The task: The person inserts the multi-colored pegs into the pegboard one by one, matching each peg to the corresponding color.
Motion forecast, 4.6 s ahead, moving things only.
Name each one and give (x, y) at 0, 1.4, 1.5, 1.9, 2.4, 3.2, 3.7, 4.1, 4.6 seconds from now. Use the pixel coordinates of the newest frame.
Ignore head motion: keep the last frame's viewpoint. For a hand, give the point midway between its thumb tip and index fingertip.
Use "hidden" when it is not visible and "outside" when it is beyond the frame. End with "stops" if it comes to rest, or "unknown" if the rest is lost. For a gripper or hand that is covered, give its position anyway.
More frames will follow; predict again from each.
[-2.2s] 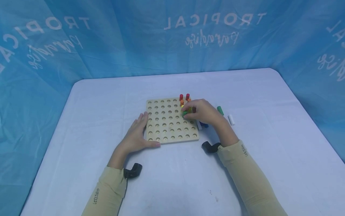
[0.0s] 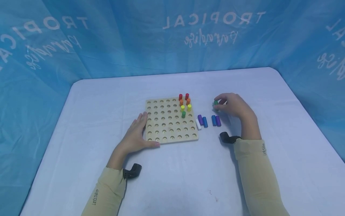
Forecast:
green peg: (216, 104) (192, 111) (192, 111) (192, 112) stops
blue peg: (205, 122) (205, 122) (205, 122) (205, 122) (205, 122) (205, 121) (205, 117) (205, 112) (204, 109)
right hand: (216, 105) (193, 112) (192, 113) (192, 114) (190, 116) (206, 120) (204, 118) (204, 114) (204, 111)

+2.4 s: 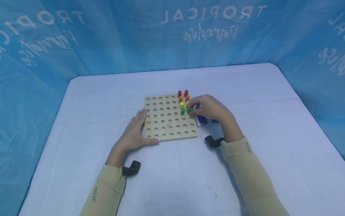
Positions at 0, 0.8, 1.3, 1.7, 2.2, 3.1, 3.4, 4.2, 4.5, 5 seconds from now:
blue peg: (205, 120) (205, 118) (204, 114) (204, 109) (203, 106) (201, 100) (199, 100) (191, 103) (188, 108) (186, 114)
right hand: (190, 113) (205, 117) (203, 115) (203, 111) (203, 108) (200, 101) (199, 101) (190, 105) (187, 111) (185, 118)

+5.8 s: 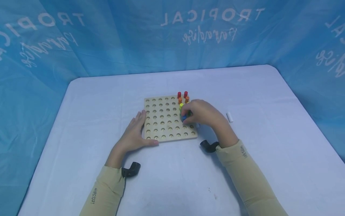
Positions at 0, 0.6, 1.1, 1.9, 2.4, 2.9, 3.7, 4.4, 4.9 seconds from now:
blue peg: (213, 120) (213, 120) (213, 120) (211, 113) (210, 110) (209, 109) (208, 98) (198, 107) (193, 114)
right hand: (183, 123) (202, 111) (213, 114) (210, 113) (210, 110) (210, 109) (208, 99) (200, 108) (194, 117)

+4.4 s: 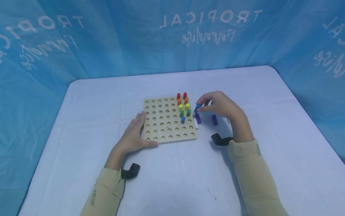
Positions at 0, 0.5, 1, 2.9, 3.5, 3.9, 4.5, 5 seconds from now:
blue peg: (197, 108) (192, 115) (191, 117) stops
purple peg: (198, 119) (198, 119) (198, 119) (198, 115) (196, 113) (197, 112) (197, 106) (192, 108)
right hand: (199, 109) (193, 118) (192, 120) (197, 117) (196, 115) (196, 114) (196, 107) (193, 109)

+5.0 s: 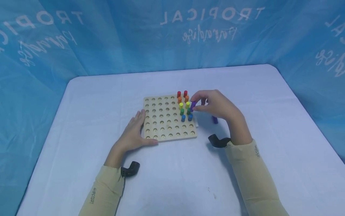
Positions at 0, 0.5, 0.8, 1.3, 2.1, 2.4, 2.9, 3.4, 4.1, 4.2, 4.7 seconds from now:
purple peg: (192, 106) (187, 116) (187, 120) (185, 122) stops
purple peg: (215, 120) (215, 120) (215, 120) (215, 120) (215, 120) (215, 120) (215, 120) (215, 120) (215, 118) (214, 117) (210, 110)
right hand: (193, 107) (187, 118) (187, 122) (185, 126) (185, 128) (185, 127) (185, 128) (206, 110) (214, 118) (214, 118) (210, 112)

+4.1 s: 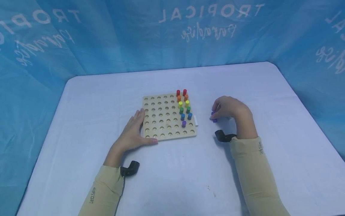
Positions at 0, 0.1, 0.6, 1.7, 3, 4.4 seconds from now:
purple peg: (214, 116) (213, 116) (209, 108) (194, 117) (191, 122) (191, 123)
right hand: (214, 116) (214, 116) (209, 110) (194, 119) (191, 124) (195, 121)

